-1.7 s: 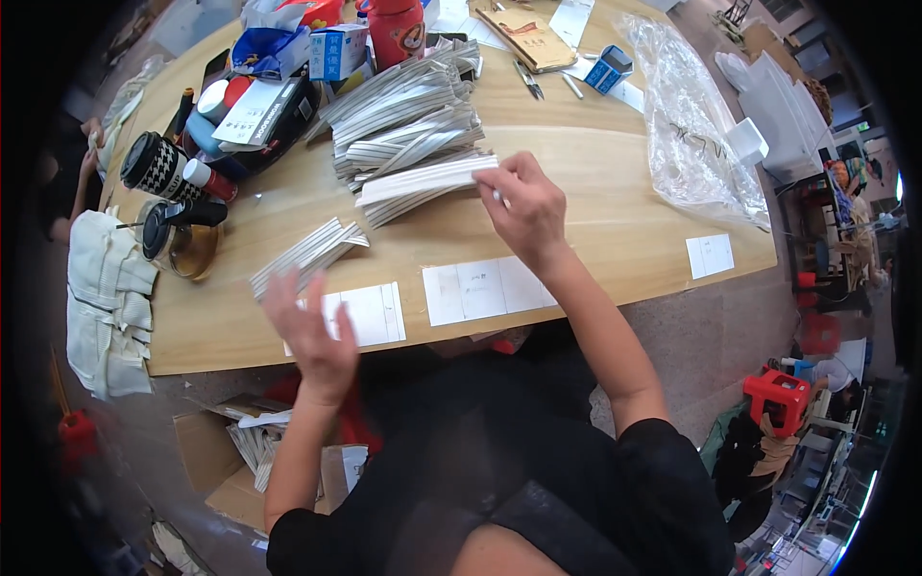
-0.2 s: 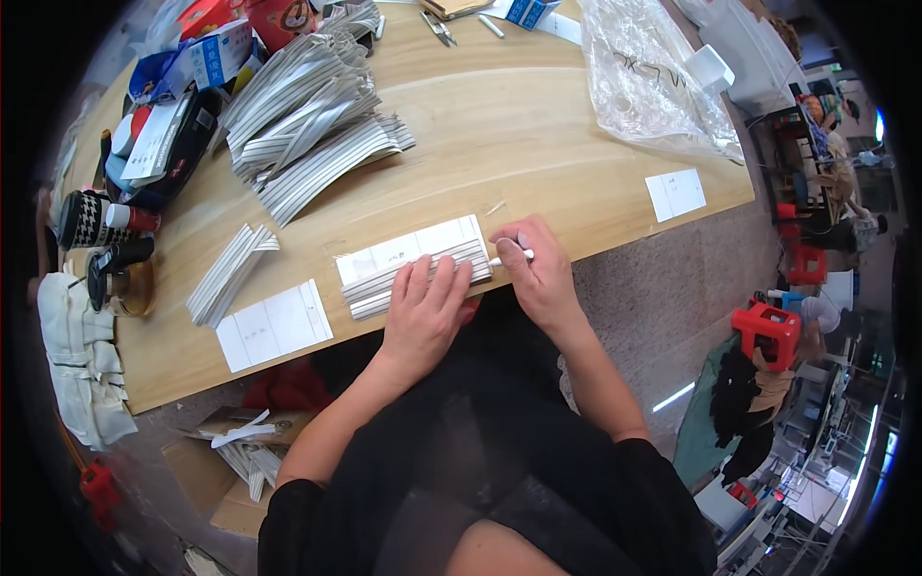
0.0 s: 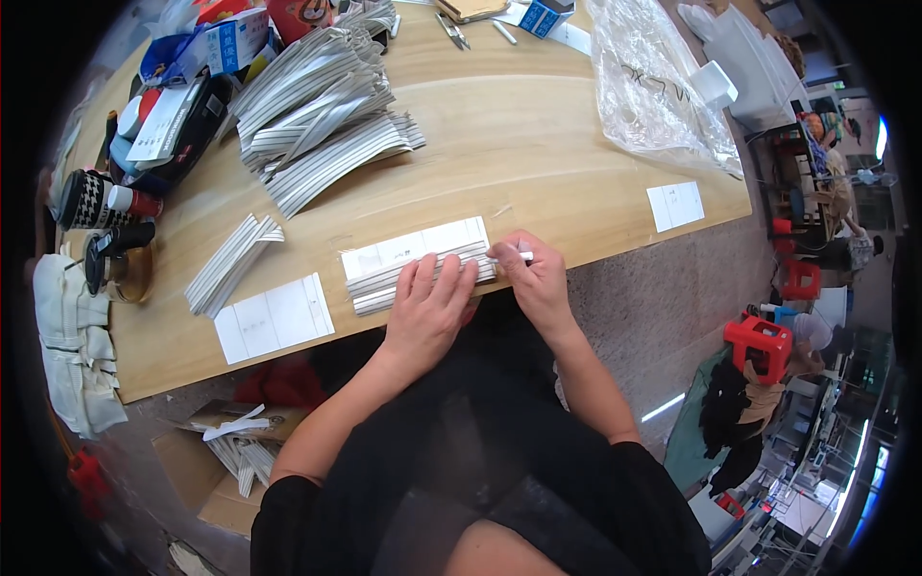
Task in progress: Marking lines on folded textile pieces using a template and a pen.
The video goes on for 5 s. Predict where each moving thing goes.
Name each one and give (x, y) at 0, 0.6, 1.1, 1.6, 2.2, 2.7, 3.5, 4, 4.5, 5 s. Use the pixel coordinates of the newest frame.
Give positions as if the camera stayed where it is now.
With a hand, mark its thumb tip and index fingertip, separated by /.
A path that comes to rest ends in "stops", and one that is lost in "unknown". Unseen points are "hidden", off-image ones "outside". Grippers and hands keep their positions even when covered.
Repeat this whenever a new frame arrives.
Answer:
white marking pen: (513, 258) (491, 256) (512, 252) (510, 254) (496, 255) (488, 252) (449, 258) (417, 272) (424, 235) (420, 124)
bunch of folded white fabric strips: (421, 278) (416, 278) hidden hidden (418, 279) (417, 278) (420, 279) (423, 278) (419, 276) (246, 265)
right hand: (492, 248)/(494, 250) (484, 255)/(484, 244) (497, 247)/(499, 242) (497, 250)/(498, 244) (485, 253)/(488, 245) (471, 250)/(484, 246) (440, 259)/(445, 255) (407, 275)/(407, 265) (404, 246)/(410, 246) (407, 128)/(412, 128)

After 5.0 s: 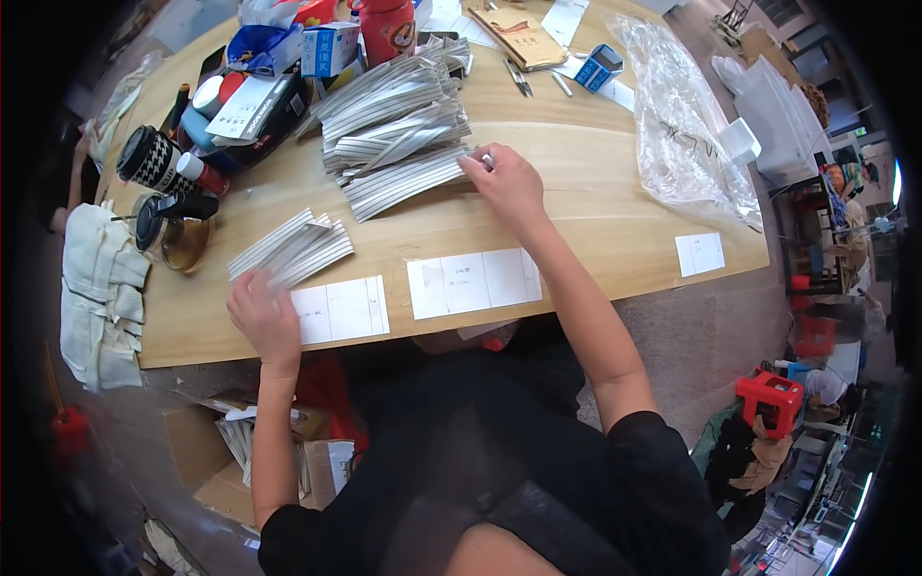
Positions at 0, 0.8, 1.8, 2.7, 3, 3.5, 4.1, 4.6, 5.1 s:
white marking pen: (486, 160) (506, 246) (526, 311) (547, 281) (540, 282) (531, 278) (506, 284) (510, 262) (459, 288)
bunch of folded white fabric strips: (409, 181) (455, 235) (467, 295) stops
left hand: (284, 288)/(272, 270) (442, 248)/(446, 213) (413, 293)/(407, 276) (505, 321)/(520, 288) (508, 319)/(520, 288) (492, 334)/(499, 295) (431, 336)/(440, 297) (432, 333)/(440, 297) (437, 331)/(440, 298)
right hand: (474, 161)/(478, 162) (478, 239)/(480, 233) (523, 301)/(524, 286) (546, 271)/(540, 268) (534, 284)/(533, 274) (521, 278)/(530, 273) (496, 285)/(496, 280) (484, 273)/(487, 270) (452, 289)/(455, 281)

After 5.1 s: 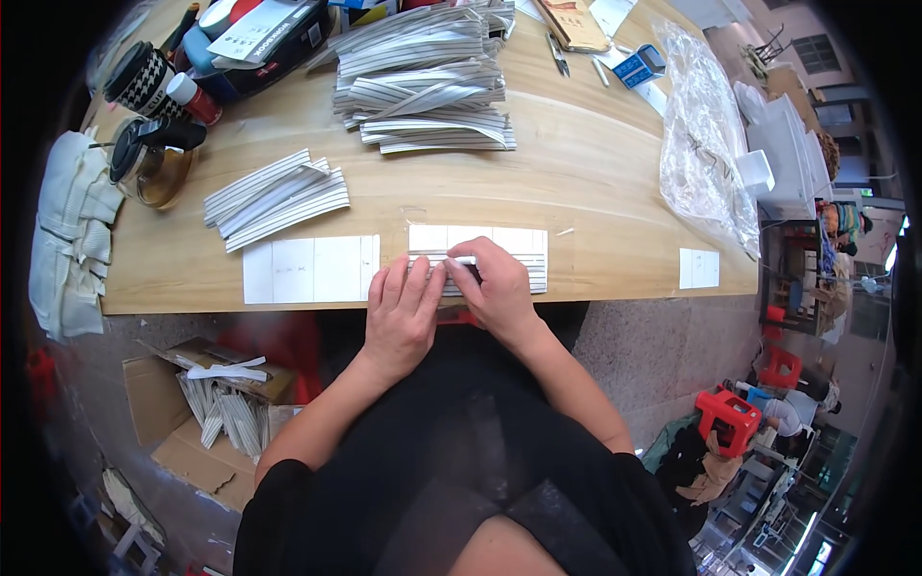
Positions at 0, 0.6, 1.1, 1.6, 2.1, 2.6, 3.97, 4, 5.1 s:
white marking pen: (461, 261) (530, 158) hidden hidden hidden (549, 268) (583, 254) (581, 255) (472, 264)
bunch of folded white fabric strips: (475, 274) (350, 193) (266, 185) stops
bunch of folded white fabric strips: hidden (439, 128) (466, 237) (503, 270) (496, 274) (488, 271) (485, 270) stops
left hand: (428, 303)/(439, 268) (310, 220)/(304, 223) (421, 257)/(443, 227) (421, 278)/(436, 269) (483, 299)/(502, 275) (501, 306)/(521, 268) (417, 308)/(435, 267) (417, 307)/(436, 267) (428, 302)/(441, 268)
right hand: (454, 260)/(458, 252) (514, 159)/(511, 145) (509, 256)/(506, 249) (533, 282)/(530, 273) (529, 281)/(527, 273) (562, 260)/(551, 255) (573, 249)/(571, 244) (565, 251)/(563, 245) (463, 270)/(463, 257)

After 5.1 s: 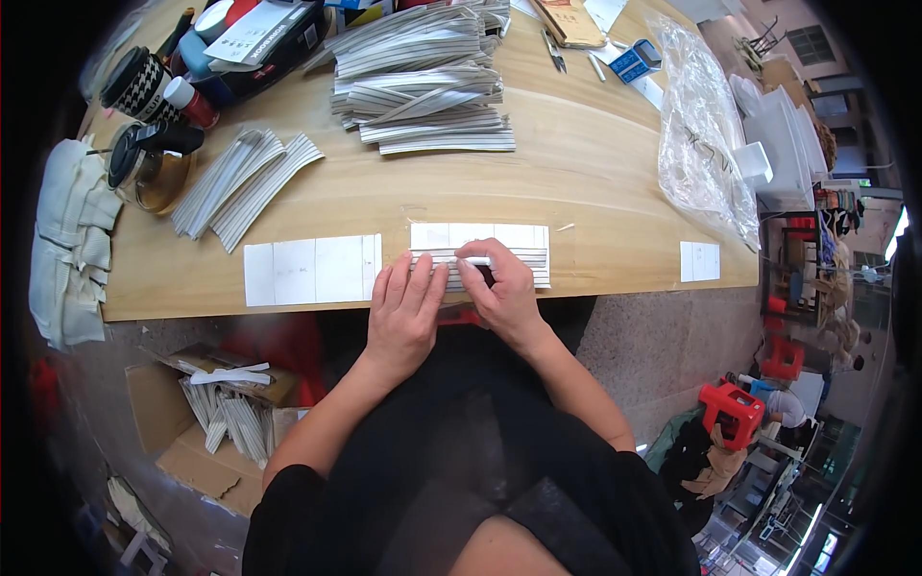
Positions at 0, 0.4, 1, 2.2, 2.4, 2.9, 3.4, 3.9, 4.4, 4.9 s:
white marking pen: (473, 261) (465, 243) (493, 120) (549, 211) (534, 230) (530, 263) (526, 294) (520, 287) (551, 281) (543, 267)
bunch of folded white fabric strips: (478, 268) (478, 266) (284, 183) hidden hidden hidden (284, 192) stops
bunch of folded white fabric strips: hidden hidden (423, 133) (469, 230) (462, 256) (454, 264) (471, 274) stops
left hand: (429, 300)/(441, 266) (437, 302)/(442, 266) (244, 226)/(235, 199) (436, 209)/(424, 218) (428, 252)/(407, 261) (401, 249)/(368, 258) (427, 257)/(419, 248) (484, 313)/(506, 278) (493, 305)/(520, 268) (499, 299)/(523, 266)
right hand: (464, 267)/(463, 255) (463, 243)/(468, 243) (483, 127)/(491, 124) (534, 215)/(532, 207) (519, 235)/(524, 228) (513, 279)/(524, 273) (525, 292)/(531, 269) (523, 289)/(527, 264) (540, 279)/(542, 264) (538, 266)/(538, 257)

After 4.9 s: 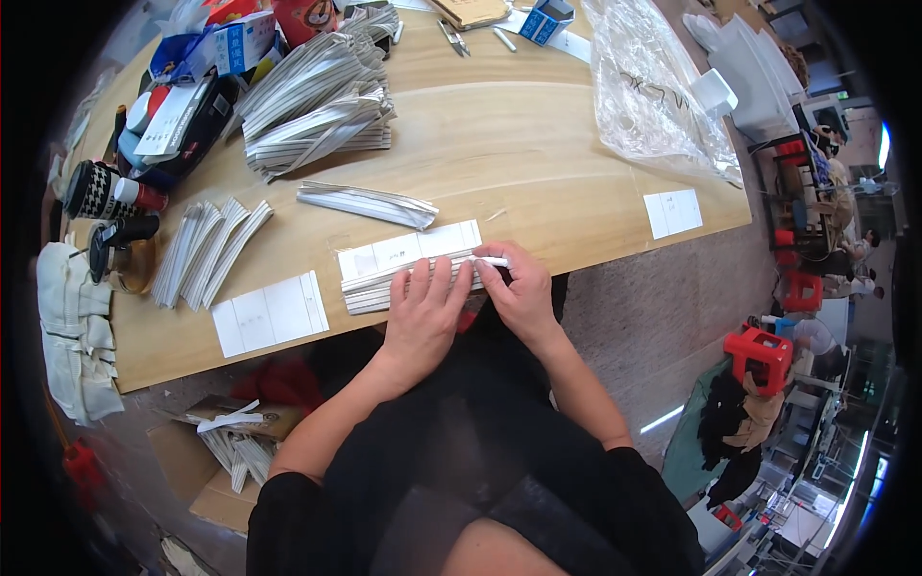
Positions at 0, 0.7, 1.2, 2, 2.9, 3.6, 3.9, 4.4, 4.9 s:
white marking pen: (488, 261) (486, 255) (452, 269) (407, 275) (438, 207) (430, 191) (426, 184) (420, 171) hidden
bunch of folded white fabric strips: (412, 282) (416, 281) (414, 283) (420, 281) (208, 219) hidden hidden hidden hidden
thin bunch of folded white fabric strips: (367, 204) (367, 204) (367, 204) (367, 204) (367, 196) (390, 185) (392, 181) (392, 172) (387, 172)
left hand: (451, 303)/(465, 265) (384, 328)/(381, 288) (381, 325)/(383, 289) (379, 323)/(386, 286) (206, 266)/(194, 262) (363, 192)/(368, 184) (353, 187)/(357, 181) (370, 183)/(374, 170) (356, 177)/(361, 171)
right hand: (482, 261)/(482, 252) (477, 254)/(485, 250) (443, 272)/(442, 261) (399, 280)/(398, 268) (431, 213)/(438, 200) (420, 191)/(419, 180) (427, 191)/(424, 179) (409, 178)/(419, 168) (420, 188)/(417, 178)

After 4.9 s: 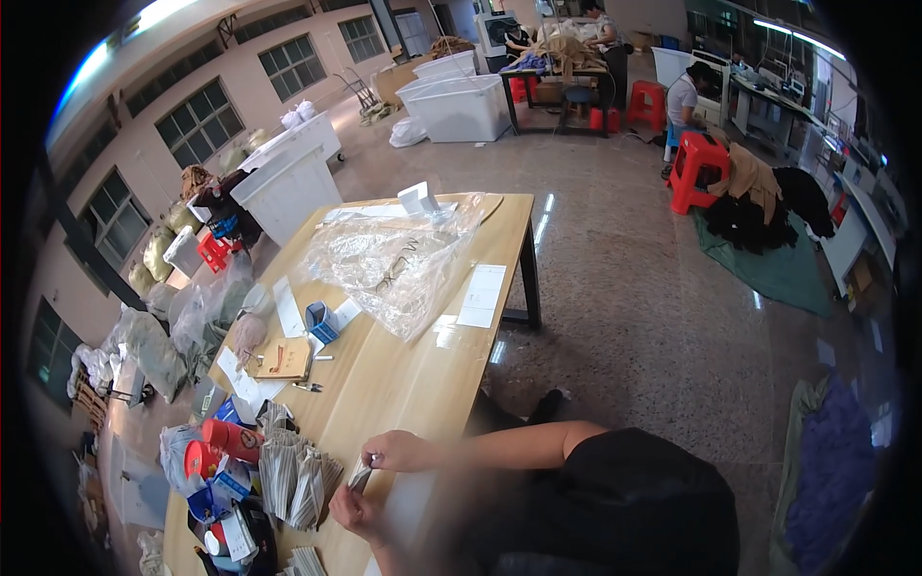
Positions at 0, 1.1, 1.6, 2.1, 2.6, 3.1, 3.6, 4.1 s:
thin bunch of folded white fabric strips: (359, 477) (307, 474) hidden hidden hidden hidden hidden hidden
left hand: (351, 492)/(349, 488) (369, 477)/(359, 472) (350, 472)/(345, 466) (409, 455)/(405, 452) (401, 495)/(398, 496) (397, 500)/(392, 497) (402, 504)/(387, 499) (402, 515)/(387, 507)
right hand: (374, 468)/(368, 465) (329, 463)/(323, 462) (411, 448)/(404, 446) (410, 442)/(406, 435) (419, 467)/(415, 458) (417, 468)/(415, 465) (422, 473)/(422, 470) (424, 474)/(423, 469)

